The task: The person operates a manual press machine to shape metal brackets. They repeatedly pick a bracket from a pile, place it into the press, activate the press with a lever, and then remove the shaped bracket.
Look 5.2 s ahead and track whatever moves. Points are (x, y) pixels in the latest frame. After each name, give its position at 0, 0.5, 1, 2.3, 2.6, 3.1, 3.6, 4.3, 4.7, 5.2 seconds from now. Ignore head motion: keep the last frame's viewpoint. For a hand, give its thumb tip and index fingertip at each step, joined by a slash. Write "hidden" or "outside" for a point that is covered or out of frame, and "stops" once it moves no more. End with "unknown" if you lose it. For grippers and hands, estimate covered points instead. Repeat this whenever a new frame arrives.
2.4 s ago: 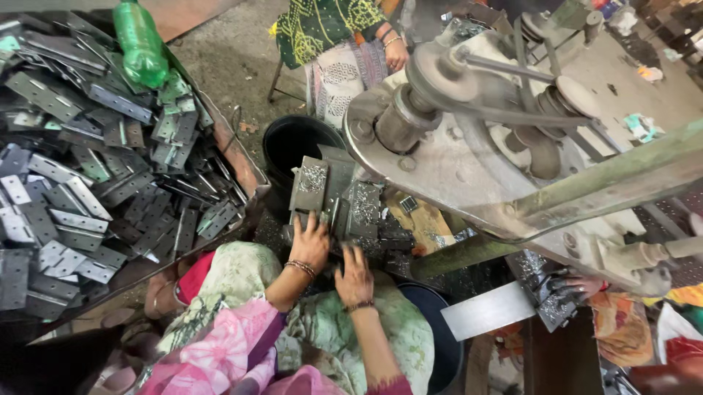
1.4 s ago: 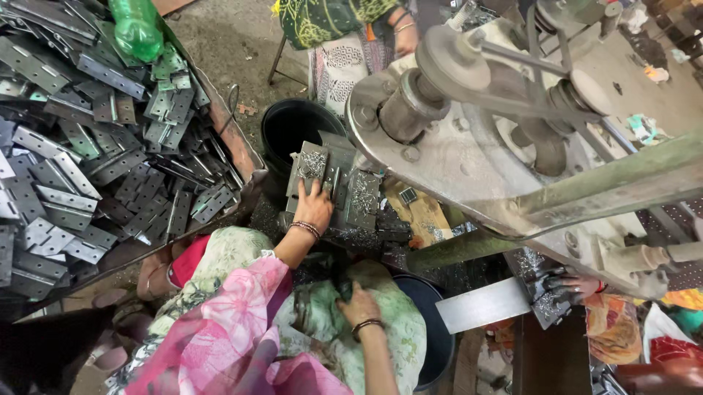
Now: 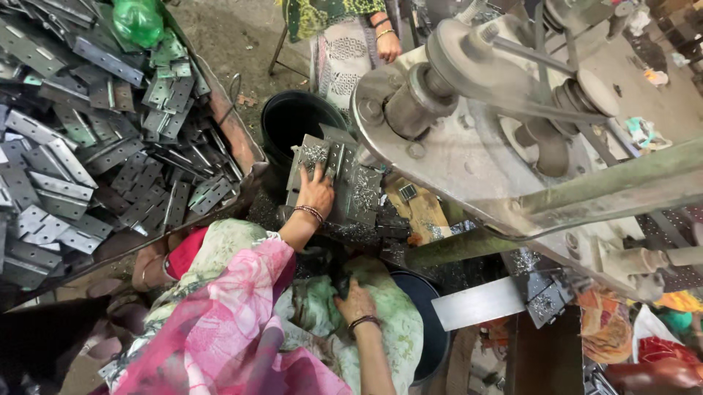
press lever with dark grip: (342, 287) (336, 290) (352, 277) (360, 284) (355, 283) (353, 287) (355, 287) (340, 292) (353, 285) (341, 292)
steel hinge bracket: (177, 205) (177, 205) (177, 205) (181, 200) (190, 202) (339, 210) (344, 189) (344, 178) (344, 173) (342, 164)
left hand: (330, 195)/(327, 189) (333, 195)/(332, 187) (225, 219)/(220, 200) (188, 208)/(173, 185) (197, 206)/(189, 183) (327, 212)/(322, 192) (336, 233)/(331, 219) (335, 219)/(331, 214) (336, 206)/(333, 199) (333, 203)/(332, 193)
right hand: (335, 300)/(350, 284) (327, 305)/(345, 284) (352, 292)/(365, 278) (357, 294)/(370, 278) (351, 295)/(363, 280) (345, 295)/(361, 281) (346, 298)/(361, 285) (329, 303)/(346, 283) (346, 299)/(362, 277) (334, 303)/(348, 288)

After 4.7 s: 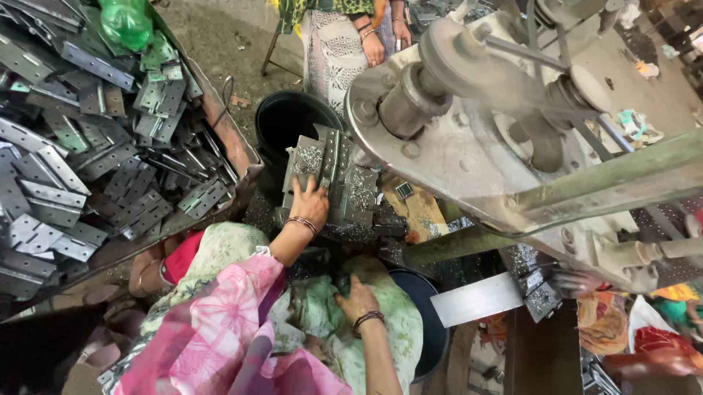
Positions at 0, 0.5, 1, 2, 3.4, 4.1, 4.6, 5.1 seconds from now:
press lever with dark grip: (343, 284) (331, 291) (329, 287) (327, 284) (346, 296) (333, 245) (336, 286) (336, 285)
steel hinge bracket: (330, 167) (328, 158) (328, 160) (328, 154) (355, 206) (324, 195) (326, 186) (326, 177)
left hand: (324, 203)/(322, 196) (322, 200)/(321, 190) (324, 187)/(323, 181) (326, 173)/(326, 165) (330, 199)/(338, 192) (320, 222)/(318, 212) (322, 214)/(317, 211) (318, 210)/(314, 206)
right hand: (336, 299)/(353, 276) (325, 303)/(339, 288) (320, 298)/(334, 281) (320, 300)/(334, 284) (357, 222)/(369, 203) (330, 256)/(340, 228) (328, 300)/(344, 280) (329, 296)/(344, 278)

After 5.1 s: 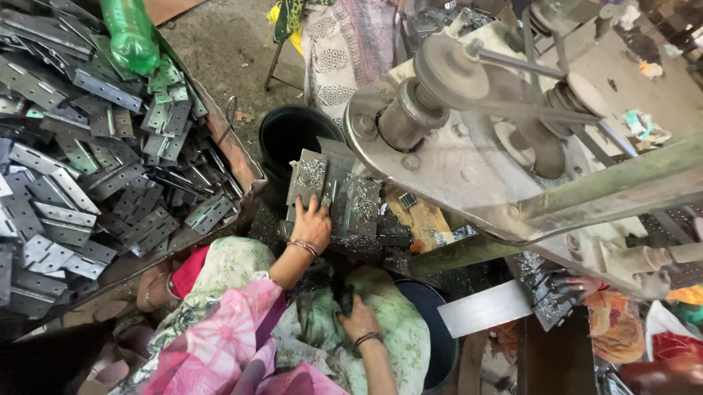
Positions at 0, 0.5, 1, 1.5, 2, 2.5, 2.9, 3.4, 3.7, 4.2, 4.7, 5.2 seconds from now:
press lever with dark grip: (346, 302) (337, 303) (337, 305) (350, 294) (337, 301) (354, 284) (355, 285) (351, 286) (350, 288) (347, 294) (342, 298) (343, 299)
steel hinge bracket: (333, 194) (335, 188) (333, 181) (336, 174) (338, 172) hidden hidden hidden hidden hidden hidden hidden
steel hinge bracket: (148, 232) (148, 232) (148, 232) (148, 232) (148, 232) (148, 232) (145, 225) (154, 214) (271, 192) (330, 204) (331, 190) (331, 191)
left hand: (326, 228)/(322, 224) (326, 216)/(323, 212) (328, 203)/(327, 196) (333, 194)/(331, 188) (333, 192)/(330, 186) (251, 225)/(251, 209) (164, 228)/(159, 215) (175, 215)/(153, 200) (281, 202)/(274, 187) (330, 240)/(329, 226) (333, 229)/(331, 216) (329, 224)/(326, 210)
right hand: (340, 313)/(354, 294) (329, 314)/(343, 303) (333, 314)/(349, 298) (343, 307)/(359, 294) (330, 313)/(345, 300) (353, 298)/(364, 281) (355, 298)/(366, 282) (350, 297)/(363, 282) (345, 300)/(359, 281) (340, 304)/(356, 284) (336, 314)/(350, 297) (338, 313)/(353, 291)

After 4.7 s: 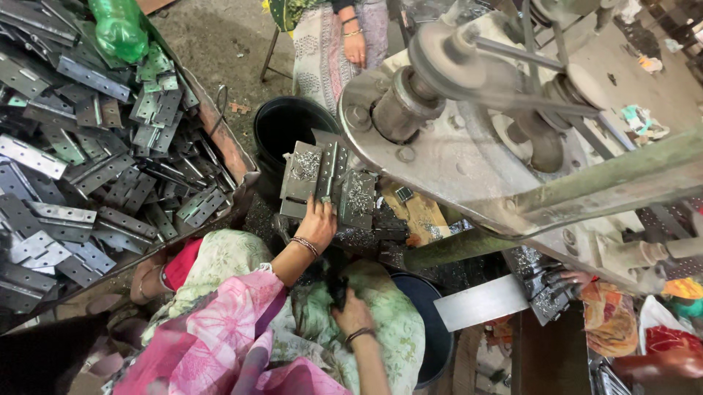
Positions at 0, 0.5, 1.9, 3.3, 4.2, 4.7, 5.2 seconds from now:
press lever with dark grip: (338, 294) (340, 295) (330, 296) (339, 294) (352, 309) (332, 254) (333, 298)
steel hinge bracket: (327, 184) (328, 186) (328, 173) (322, 216) (356, 205) (324, 208) (322, 196)
left hand: (330, 224)/(328, 210) (325, 219)/(322, 204) (324, 196)/(323, 189) (309, 244)/(310, 232) (324, 213)/(323, 202) (320, 234)/(319, 218) (324, 223)/(319, 218)
right hand: (332, 310)/(347, 292) (335, 308)/(350, 286) (322, 307)/(336, 292) (330, 303)/(346, 287) (370, 222)/(378, 216) (329, 254)/(336, 231) (327, 308)/(344, 286)

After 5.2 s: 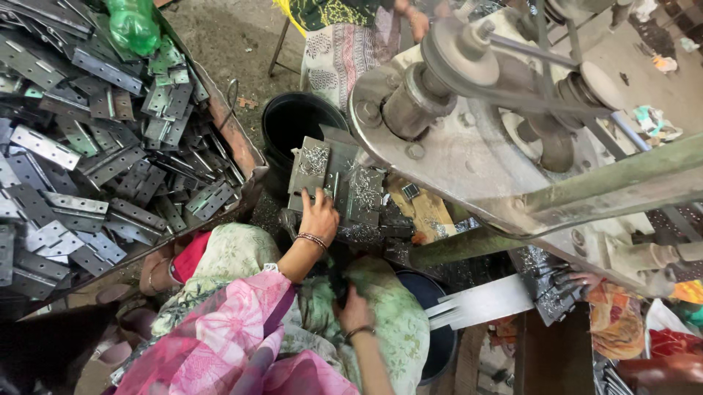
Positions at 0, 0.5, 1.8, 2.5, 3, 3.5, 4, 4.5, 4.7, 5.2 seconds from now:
press lever with dark grip: (341, 293) (346, 287) (337, 292) (340, 290) (339, 289) (343, 290) (341, 289) (334, 291) (336, 289) (354, 274)
steel hinge bracket: (333, 191) (334, 184) (336, 178) (337, 169) (336, 169) (337, 169) (337, 167) (338, 161) (338, 160) hidden
left hand: (333, 218)/(328, 213) (327, 212)/(325, 205) (331, 204)/(328, 197) (331, 196)/(328, 189) (328, 203)/(325, 197) (329, 202)/(326, 196) (328, 205)/(325, 198) (332, 192)/(329, 188) (332, 191)/(330, 185) (256, 218)/(257, 195)
right hand: (335, 303)/(351, 282) (341, 301)/(356, 286) (328, 303)/(344, 285) (334, 304)/(350, 285) (330, 304)/(348, 288) (336, 302)/(354, 281) (335, 303)/(351, 287) (328, 301)/(340, 289) (331, 300)/(343, 285) (350, 292)/(364, 276)

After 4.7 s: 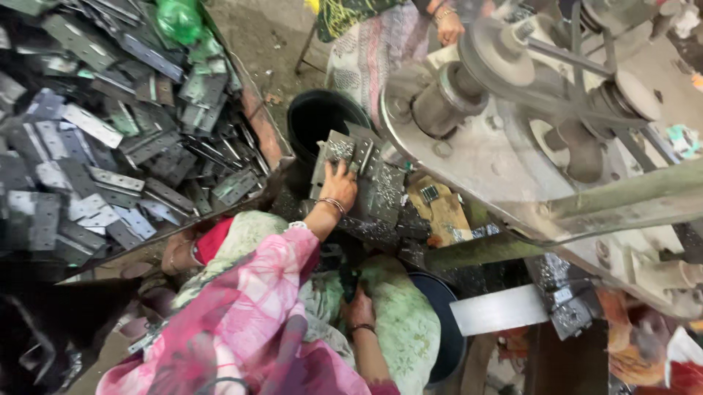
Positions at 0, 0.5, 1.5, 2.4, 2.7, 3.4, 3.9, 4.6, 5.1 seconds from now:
press lever with dark grip: (349, 286) (368, 273) (365, 277) (362, 279) (353, 286) (352, 291) (361, 284) (359, 282) (348, 287)
steel hinge bracket: (166, 201) (166, 201) (261, 165) (358, 188) (359, 180) (357, 173) (359, 167) (362, 158) (367, 156)
left hand: (353, 188)/(351, 182) (278, 208)/(280, 186) (248, 175)/(260, 155) (351, 220)/(345, 212) (352, 212)/(348, 206) (351, 202)/(348, 197) (352, 194)/(350, 186) (356, 183)/(355, 176) (359, 175)/(359, 166)
right hand: (343, 296)/(356, 282) (364, 289)/(379, 275) (358, 291)/(374, 273) (355, 290)/(372, 277) (348, 298)/(365, 284) (347, 299)/(365, 287) (354, 296)/(369, 279) (354, 297)/(371, 281) (339, 298)/(356, 282)

